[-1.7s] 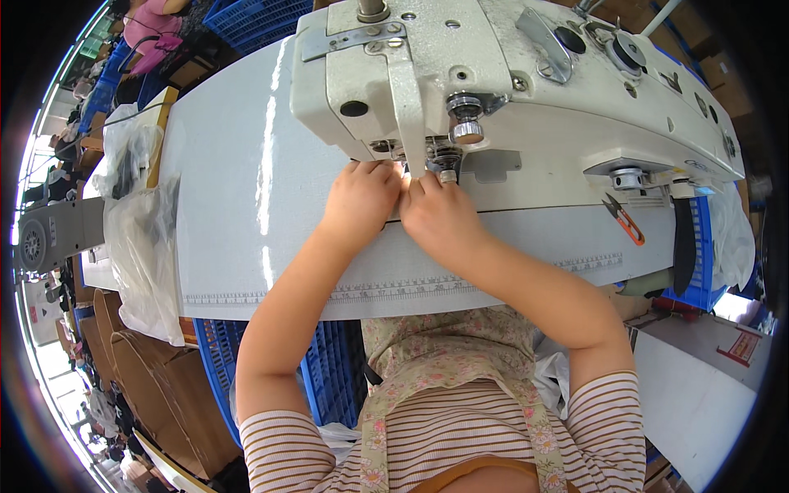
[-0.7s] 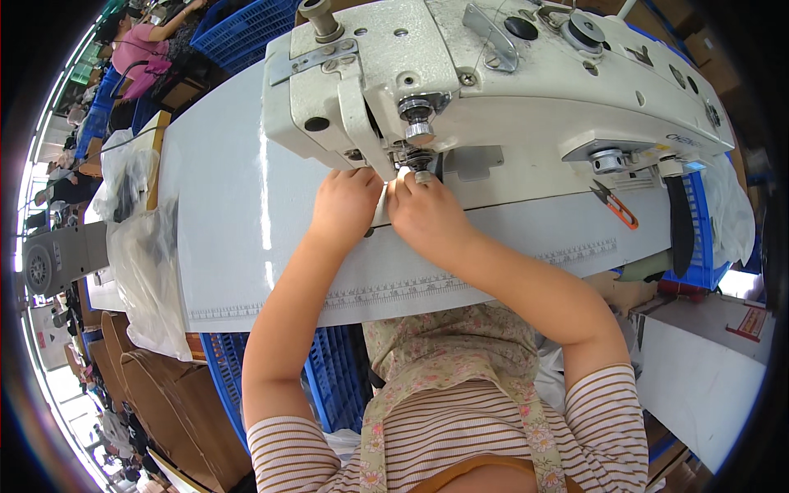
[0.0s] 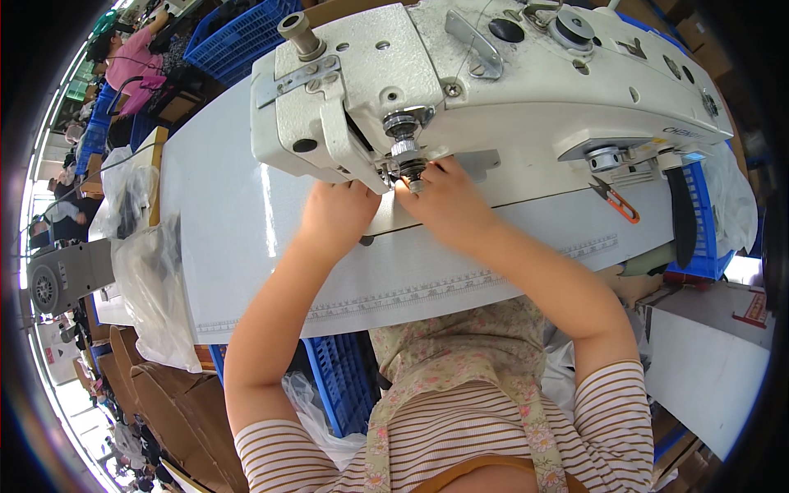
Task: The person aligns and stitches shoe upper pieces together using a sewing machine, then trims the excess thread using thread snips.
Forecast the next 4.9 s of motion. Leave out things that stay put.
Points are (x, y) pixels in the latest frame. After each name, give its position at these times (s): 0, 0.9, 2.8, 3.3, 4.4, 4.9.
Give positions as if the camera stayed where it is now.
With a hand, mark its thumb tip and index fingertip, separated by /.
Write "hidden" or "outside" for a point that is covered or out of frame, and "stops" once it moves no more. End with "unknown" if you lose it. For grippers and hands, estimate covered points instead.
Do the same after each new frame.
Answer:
left hand: (370, 186)/(367, 179) (371, 217)/(372, 215) (382, 208)/(380, 207) (382, 208)/(379, 207) (371, 205)/(374, 193) (370, 193)/(370, 189)
right hand: (420, 202)/(419, 199) (416, 204)/(418, 201) (419, 202)/(419, 199) (413, 203)/(417, 201) (415, 197)/(414, 189) (407, 190)/(415, 184)

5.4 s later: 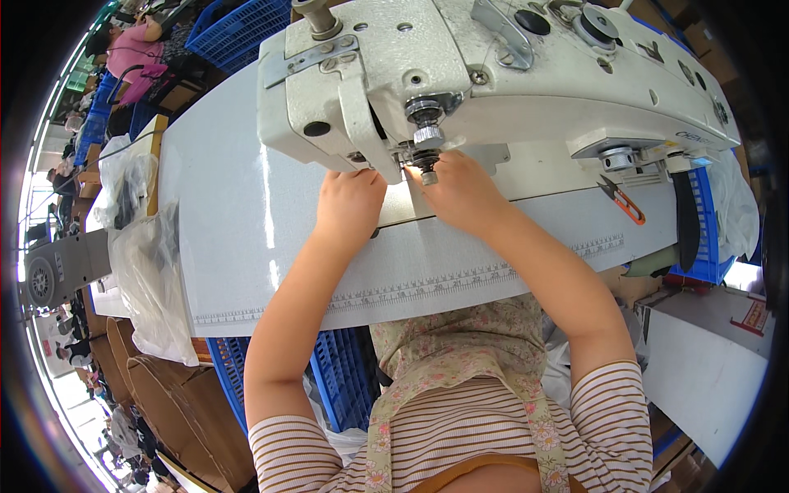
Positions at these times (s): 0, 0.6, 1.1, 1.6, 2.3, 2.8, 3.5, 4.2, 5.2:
orange thread snips: (623, 201) (623, 201) (623, 201) (619, 197) (535, 265) (338, 242) (391, 277) (361, 179) (342, 338)
gray and black stitched shoe bootie: hidden hidden hidden (299, 125) (287, 146) (299, 141) (282, 151) (279, 161) (309, 355)
left hand: (374, 187)/(376, 183) (379, 182)/(375, 178) (371, 161)/(370, 152) (352, 174)/(351, 167) (360, 168)/(354, 177) (384, 188)/(371, 189) (346, 176)/(342, 178) (338, 184)/(334, 181) (261, 338)/(264, 323)
right hand: (427, 190)/(425, 186) (428, 190)/(425, 184) (431, 185)/(425, 179) (631, 212)/(633, 194) (522, 287)/(526, 264) (319, 232)/(378, 142) (371, 256)/(372, 217) (383, 192)/(375, 171) (353, 345)/(330, 291)

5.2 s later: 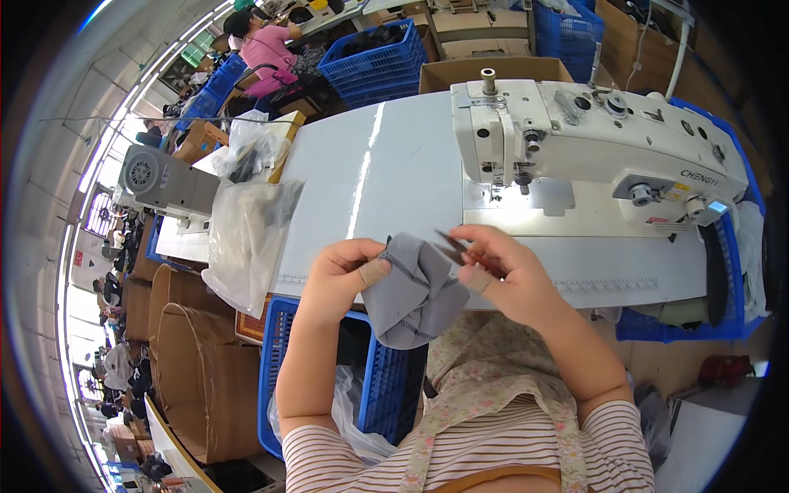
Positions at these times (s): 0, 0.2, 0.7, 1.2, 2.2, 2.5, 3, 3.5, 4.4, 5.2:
orange thread snips: (464, 250) (470, 277) (479, 279) (504, 302) (575, 279) (572, 277) (577, 273) (543, 328) (431, 391) (525, 273)
gray and black stitched shoe bootie: (412, 291) (419, 307) (427, 319) (431, 327) (461, 314) (456, 303) (451, 274) (437, 265) (429, 254) (364, 99)
left hand: (382, 264)/(387, 256) (406, 286)/(410, 278) (416, 303)/(419, 293) (379, 280)/(392, 270) (351, 300)/(379, 278) (340, 287)/(362, 261) (361, 282)/(399, 257) (366, 284)/(396, 262) (360, 288)/(390, 268) (322, 129)/(338, 110)
right hand: (461, 272)/(455, 234) (450, 298)/(441, 264) (458, 304)/(450, 271) (486, 337)/(497, 308) (548, 292)/(562, 288) (550, 289)/(561, 288) (547, 289)/(549, 267) (530, 354)/(530, 312) (443, 394)/(438, 370) (519, 279)/(527, 262)

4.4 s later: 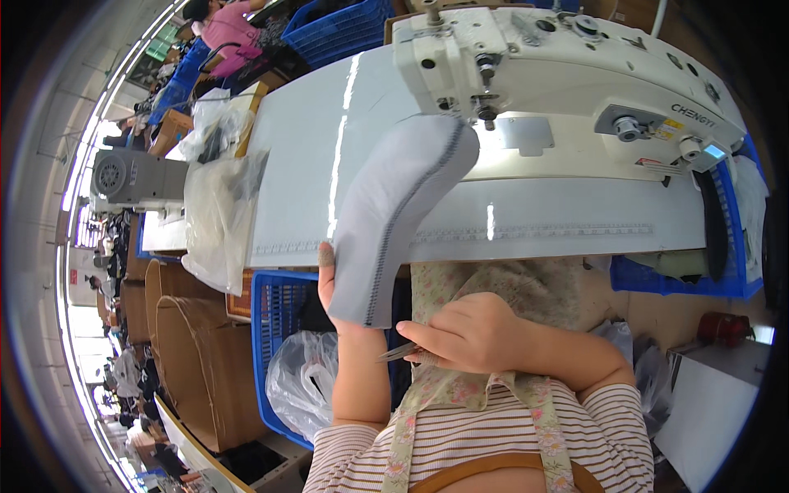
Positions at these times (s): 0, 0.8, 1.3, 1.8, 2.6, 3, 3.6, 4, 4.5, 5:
orange thread snips: (404, 352) (507, 211) (539, 199) (538, 194) (532, 192) (592, 203) (659, 197) stops
gray and black stitched shoe bootie: (392, 203) (314, 56) hidden hidden hidden hidden hidden hidden hidden hidden
black shoe upper piece with gray backing: hidden hidden (287, 288) (321, 306) (260, 347) (363, 162) (387, 176) (376, 181) (365, 186) (363, 187)
black oval sole piece: (714, 227) (714, 227) (714, 227) (714, 227) (714, 227) (714, 227) (720, 222) (708, 202) (708, 219) (536, 192)
left hand: (322, 248)/(351, 223) (273, 93)/(289, 71) (339, 165)/(339, 152) (347, 296)/(323, 293) (225, 343)/(220, 333) (323, 234)/(332, 213) (411, 238)/(416, 202) (398, 226)/(407, 201) (393, 217)/(405, 195) (422, 215)/(438, 186)
right hand: (416, 356)/(404, 330) (495, 223)/(504, 206) (525, 213)/(528, 196) (531, 204)/(530, 190) (519, 199)/(520, 177) (592, 206)/(588, 185) (706, 212)/(706, 201) (702, 215)/(709, 214) (730, 219)/(729, 219) (584, 208)/(573, 176)

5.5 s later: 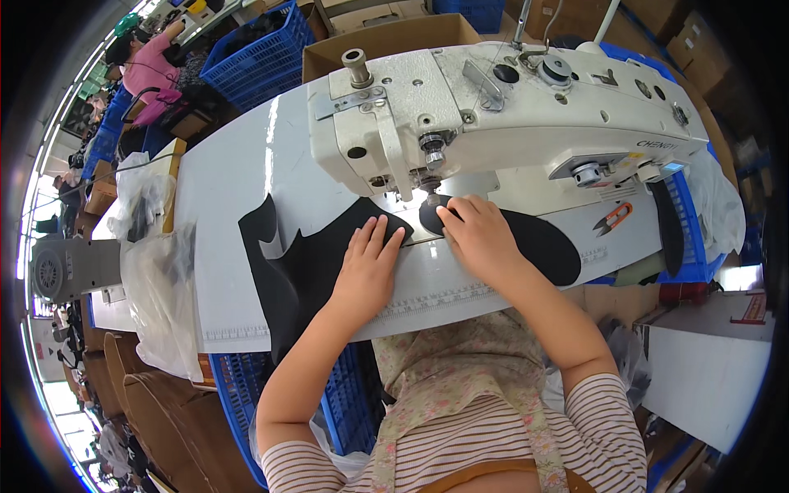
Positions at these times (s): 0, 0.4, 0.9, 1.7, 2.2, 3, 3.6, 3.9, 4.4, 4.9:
black shoe upper piece with gray backing: (311, 271) (315, 272) (349, 306) (365, 312) (376, 304) (380, 304) (377, 304) (378, 304) (379, 308) (362, 295)
black oval sole piece: (505, 239) (501, 242) (501, 228) (500, 221) (499, 205) (499, 201) (499, 201) (499, 201) (503, 203) (499, 216)
left hand: (384, 263)/(397, 231) (383, 267)/(396, 233) (393, 248)/(397, 216) (401, 247)/(406, 214) (402, 237)/(398, 209) (401, 238)/(403, 214) (402, 237)/(404, 215) (401, 236)/(406, 211) (404, 242)/(401, 211) (408, 249)/(393, 210)
right hand: (449, 236)/(443, 214) (444, 242)/(433, 223) (438, 234)/(428, 217) (436, 231)/(428, 218) (436, 219)/(432, 212) (593, 210)/(601, 195) (589, 209)/(600, 188) (591, 209)/(599, 189) (449, 216)/(444, 203) (444, 224)/(436, 207)

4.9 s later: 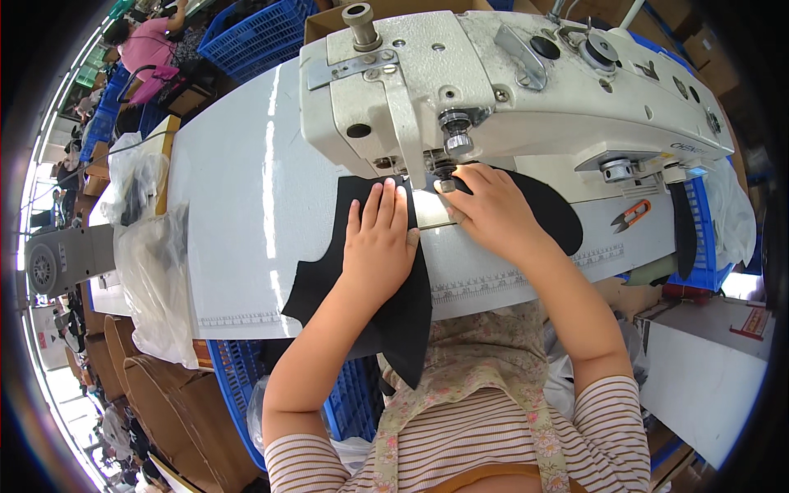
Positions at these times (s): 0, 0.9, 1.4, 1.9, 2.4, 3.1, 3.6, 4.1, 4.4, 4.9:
black shoe upper piece with gray backing: (364, 281) (349, 264) (339, 259) (330, 245) (326, 231) (328, 224) (326, 217) (325, 213) (324, 207) (320, 198)
black oval sole piece: (515, 202) (467, 261) (456, 260) (448, 250) (446, 242) (443, 233) (444, 223) (445, 218) (442, 213) (439, 201)
left hand: (415, 233)/(400, 190) (420, 260)/(407, 207) (412, 251)/(409, 206) (405, 242)/(405, 203) (402, 231)/(404, 195) (405, 248)/(406, 204) (404, 236)/(406, 195) (400, 233)/(405, 200) (400, 228)/(405, 198) (396, 217)/(400, 198)
right hand: (456, 207)/(448, 189) (451, 236)/(441, 210) (442, 235)/(434, 213) (438, 229)/(432, 208) (437, 219)/(429, 197) (435, 236)/(430, 202) (436, 221)/(431, 194) (442, 215)/(433, 190) (443, 208)/(434, 184) (441, 190)/(456, 187)

